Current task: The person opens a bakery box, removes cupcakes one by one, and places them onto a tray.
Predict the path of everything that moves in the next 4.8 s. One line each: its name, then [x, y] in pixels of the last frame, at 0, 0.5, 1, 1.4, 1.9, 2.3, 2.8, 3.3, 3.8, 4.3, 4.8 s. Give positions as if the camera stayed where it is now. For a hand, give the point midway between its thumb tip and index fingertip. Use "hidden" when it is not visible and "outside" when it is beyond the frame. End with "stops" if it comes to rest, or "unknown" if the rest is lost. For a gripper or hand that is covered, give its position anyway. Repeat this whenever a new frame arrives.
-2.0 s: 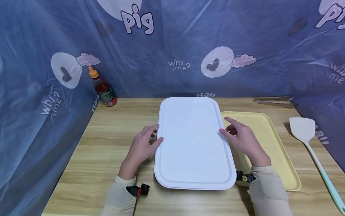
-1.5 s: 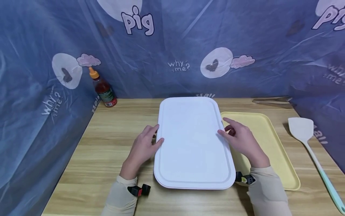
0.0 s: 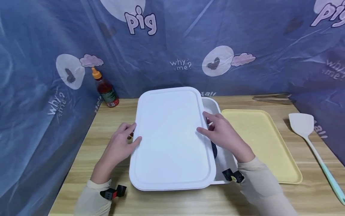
white rectangular box lid: [171, 137] [142, 137] [125, 139] [122, 140] [117, 143] [119, 144] [117, 146] [118, 147] stops
left hand: [140, 131] [112, 132] [97, 133] [96, 136] [92, 141] [94, 144] [92, 145] [94, 144] [123, 135] [160, 134] [166, 136]
right hand: [205, 122] [173, 121] [157, 126] [152, 130] [146, 135] [148, 139] [146, 141] [145, 137] [159, 112] [175, 107] [175, 109]

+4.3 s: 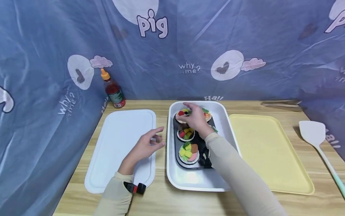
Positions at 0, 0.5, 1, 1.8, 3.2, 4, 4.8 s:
cream cupcake with strawberry and yellow fruit: [183, 115] [183, 115] [182, 115] [184, 115] [224, 111] [247, 115] [244, 120]
left hand: [167, 137] [173, 139] stops
right hand: [183, 110] [183, 112] [183, 112] [184, 112] [224, 108] [249, 111] [247, 117]

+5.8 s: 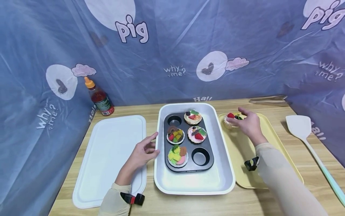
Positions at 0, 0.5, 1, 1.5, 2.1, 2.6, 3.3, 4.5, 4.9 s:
cream cupcake with dark berry and orange slices: [193, 117] [193, 117] [193, 117] [193, 117] [192, 117] [193, 117] [192, 117] [190, 116] [199, 112]
right hand: [238, 113] [224, 101] [202, 105] [196, 111] [195, 115] [195, 115] [194, 115] [193, 113] [202, 108]

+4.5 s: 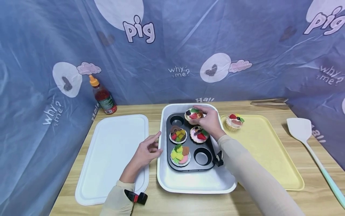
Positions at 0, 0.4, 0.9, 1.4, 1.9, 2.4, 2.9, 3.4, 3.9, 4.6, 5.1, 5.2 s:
cream cupcake with dark berry and orange slices: [194, 116] [203, 112] [229, 108] [259, 114] [264, 120] [261, 122] stops
right hand: [196, 114] [206, 109] [234, 104] [267, 110] [270, 116] [268, 118] [268, 120] [268, 119] [268, 109] [224, 107] [198, 111] [194, 113]

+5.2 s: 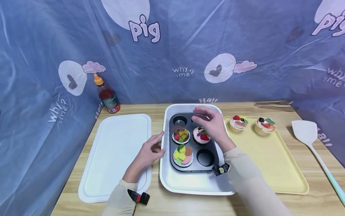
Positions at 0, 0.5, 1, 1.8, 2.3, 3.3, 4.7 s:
chocolate cupcake with fruit in white liner: [181, 136] [181, 136] [181, 136] [181, 136] [182, 137] [181, 136] [221, 125]
right hand: [197, 113] [186, 124] [181, 129] [181, 133] [181, 136] [180, 136] [223, 118]

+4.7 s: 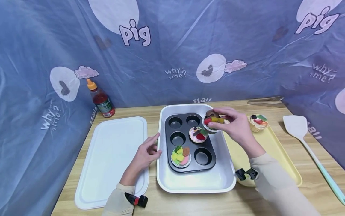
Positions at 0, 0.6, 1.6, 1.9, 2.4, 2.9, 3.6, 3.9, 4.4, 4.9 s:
chocolate cupcake with fruit in white liner: [213, 122] [233, 128] [239, 140] stops
right hand: [216, 116] [237, 124] [243, 136] [243, 137] [244, 136] [243, 124] [218, 116] [207, 119] [200, 127] [200, 130]

